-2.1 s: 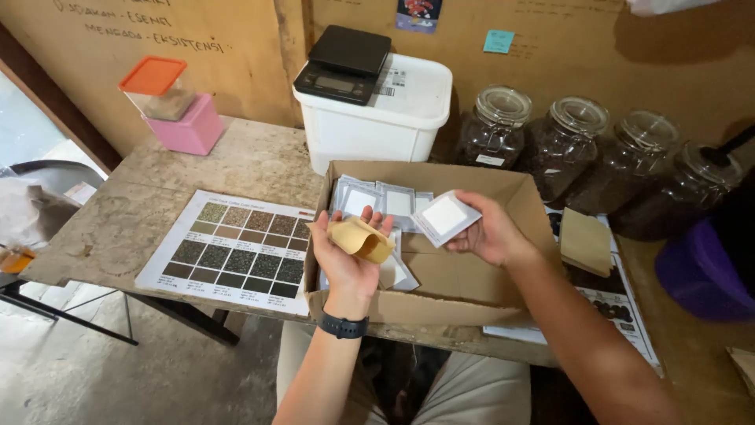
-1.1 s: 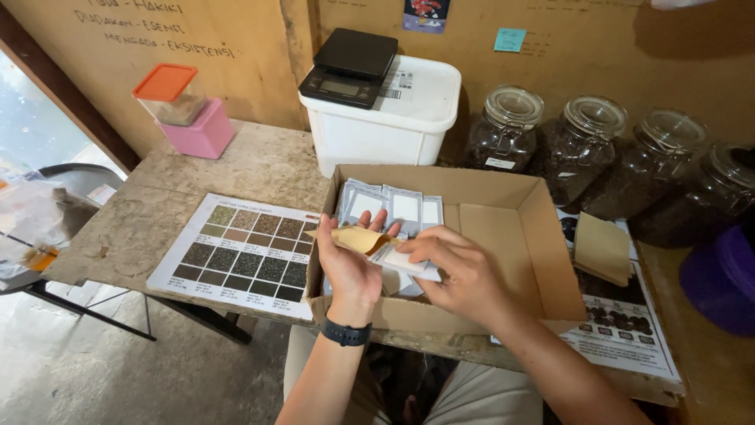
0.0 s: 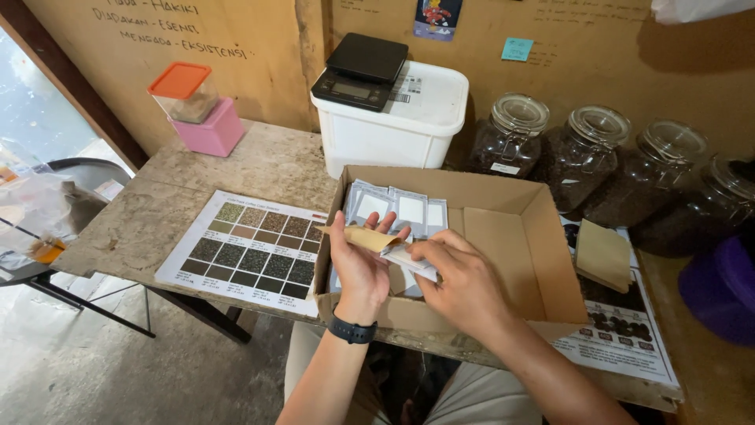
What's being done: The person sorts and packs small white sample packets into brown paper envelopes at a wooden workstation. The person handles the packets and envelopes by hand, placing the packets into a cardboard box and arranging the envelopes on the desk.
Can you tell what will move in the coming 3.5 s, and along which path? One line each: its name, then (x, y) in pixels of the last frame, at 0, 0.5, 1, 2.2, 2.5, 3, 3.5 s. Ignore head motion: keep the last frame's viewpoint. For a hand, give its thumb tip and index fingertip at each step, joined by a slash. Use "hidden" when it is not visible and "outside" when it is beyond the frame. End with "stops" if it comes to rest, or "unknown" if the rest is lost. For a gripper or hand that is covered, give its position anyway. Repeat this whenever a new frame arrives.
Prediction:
brown paper envelope: (367, 238) (369, 239) (368, 238) (372, 238) (372, 237) (370, 238) (391, 237)
white sample packet: (406, 260) (406, 258) (410, 253) (392, 257) (389, 257) hidden hidden
left hand: (340, 210)/(364, 218) (336, 210)/(367, 217) (339, 209)/(373, 215) (337, 210)/(356, 214) (335, 209)/(355, 215) (339, 212)/(360, 217) (359, 207)/(379, 208)
right hand: (419, 265)/(415, 263) (424, 263)/(409, 259) (432, 260)/(410, 246) (406, 255)/(403, 255) (401, 261)/(393, 263) (388, 272)/(391, 255) (410, 267)/(405, 252)

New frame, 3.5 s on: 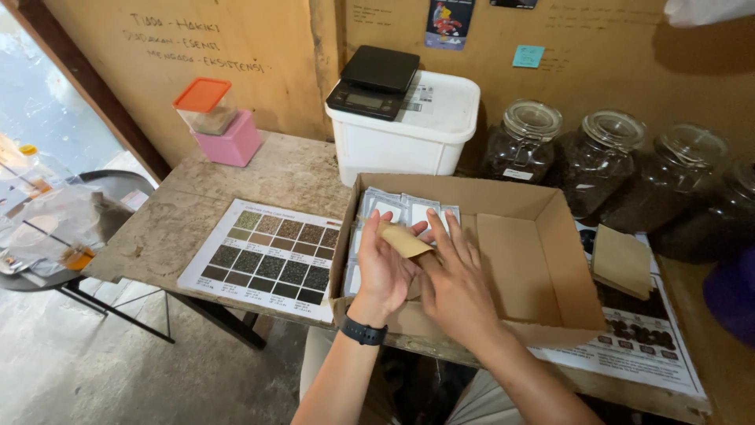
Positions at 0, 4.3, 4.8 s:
brown paper envelope: (405, 241) outside outside
right hand: (424, 270)/(419, 255) outside outside

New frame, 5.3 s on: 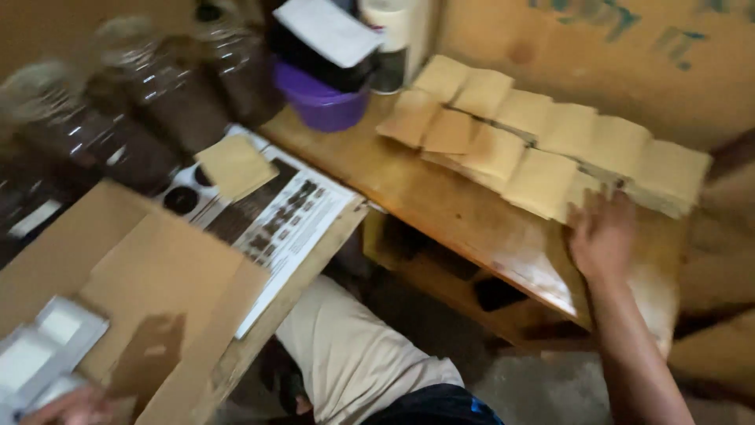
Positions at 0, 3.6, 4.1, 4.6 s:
brown paper envelope: (235, 166) (253, 195) (260, 193) (267, 188)
right hand: (587, 219)/(591, 197) (270, 187)/(271, 174) (279, 185)/(279, 187) (299, 178)/(299, 184)

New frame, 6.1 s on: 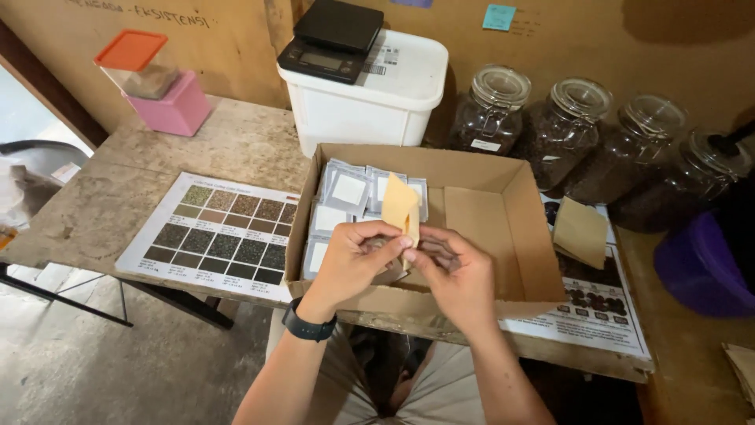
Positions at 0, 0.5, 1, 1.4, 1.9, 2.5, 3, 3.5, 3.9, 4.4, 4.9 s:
brown paper envelope: (401, 208) (399, 216) (390, 220) (390, 218) (389, 218) (383, 230) (348, 234) (349, 232) (347, 224) (331, 220) (339, 217)
white sample packet: (416, 197) (416, 197) (416, 197) (416, 197) (416, 197) (416, 197) (416, 197) (416, 197) (416, 197) (403, 195) (389, 194)
left hand: (408, 241)/(414, 238) (418, 251)/(418, 247) (413, 253)/(413, 249) (417, 257)/(414, 251) (408, 258)/(402, 264) (399, 254)/(399, 255) (331, 209)/(344, 187) (332, 213)/(338, 191) (318, 202)/(329, 194) (279, 198)/(309, 194) (286, 195)/(315, 190)
right hand: (408, 254)/(420, 226) (411, 263)/(411, 240) (413, 265)/(407, 243) (410, 267)/(405, 246) (428, 254)/(427, 255) (411, 249)/(406, 243) (375, 278)/(368, 270) (361, 279)/(360, 260) (361, 277)/(359, 258) (388, 213)/(380, 188) (396, 198)/(394, 190)

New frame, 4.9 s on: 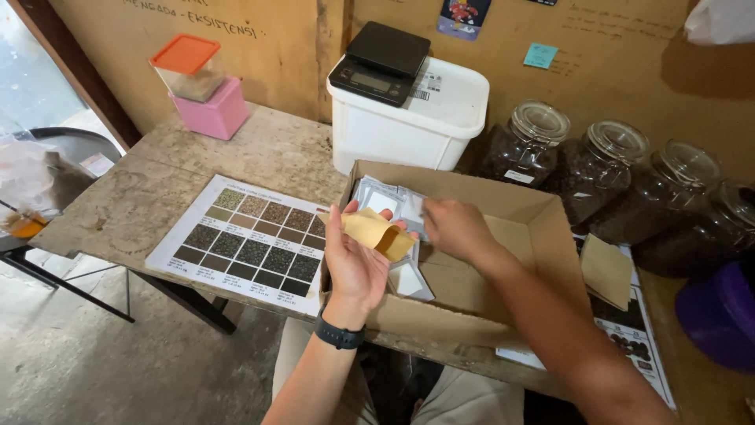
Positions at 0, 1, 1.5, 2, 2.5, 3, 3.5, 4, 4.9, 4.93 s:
brown paper envelope: (377, 234) (387, 217) (384, 215) (383, 213) (387, 209) (389, 210) (384, 213) (382, 214) (385, 226) (385, 225)
white sample packet: (418, 214) (447, 192) (436, 217) (436, 213) (439, 203) (438, 203) (441, 205) (430, 214) hidden hidden
left hand: (330, 207)/(356, 205) (336, 199)/(354, 202) (329, 204)/(352, 211) (328, 203)/(351, 210) (330, 198)/(352, 205) (334, 196)/(353, 203) (338, 202)/(350, 197) (332, 205)/(351, 198) (351, 208)/(352, 196) (355, 209)/(352, 195)
right hand: (426, 219)/(424, 211) (472, 191)/(476, 185) (459, 218)/(463, 215) (459, 215)/(445, 206) (462, 202)/(452, 196) (463, 201)/(450, 196) (462, 204)/(449, 199) (442, 221)/(432, 213) (413, 247)/(420, 245) (412, 248)/(419, 248)

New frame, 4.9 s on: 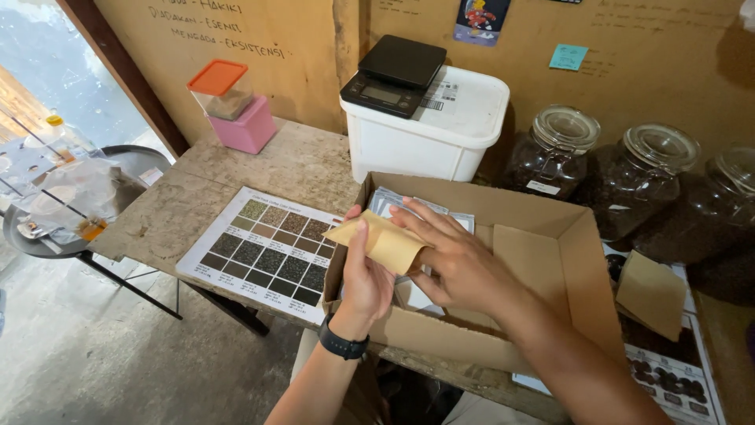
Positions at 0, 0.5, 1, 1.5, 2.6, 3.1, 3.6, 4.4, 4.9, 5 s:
brown paper envelope: (381, 241) (428, 207) (445, 227) (436, 230) outside outside outside hidden hidden hidden
brown paper envelope: (651, 294) (651, 294) (651, 294) (651, 294) (651, 294) (651, 294) (651, 294) (645, 286) (679, 294) (707, 305)
left hand: (357, 223)/(358, 209) (393, 222)/(402, 202) (443, 257)/(436, 234) (423, 242)/(423, 246) unknown
right hand: (408, 266)/(415, 266) (442, 222)/(450, 206) (456, 205)/(475, 170) (450, 219)/(446, 224) outside outside outside (627, 317)/(636, 297) (694, 338)/(690, 321) (721, 340)/(708, 335)

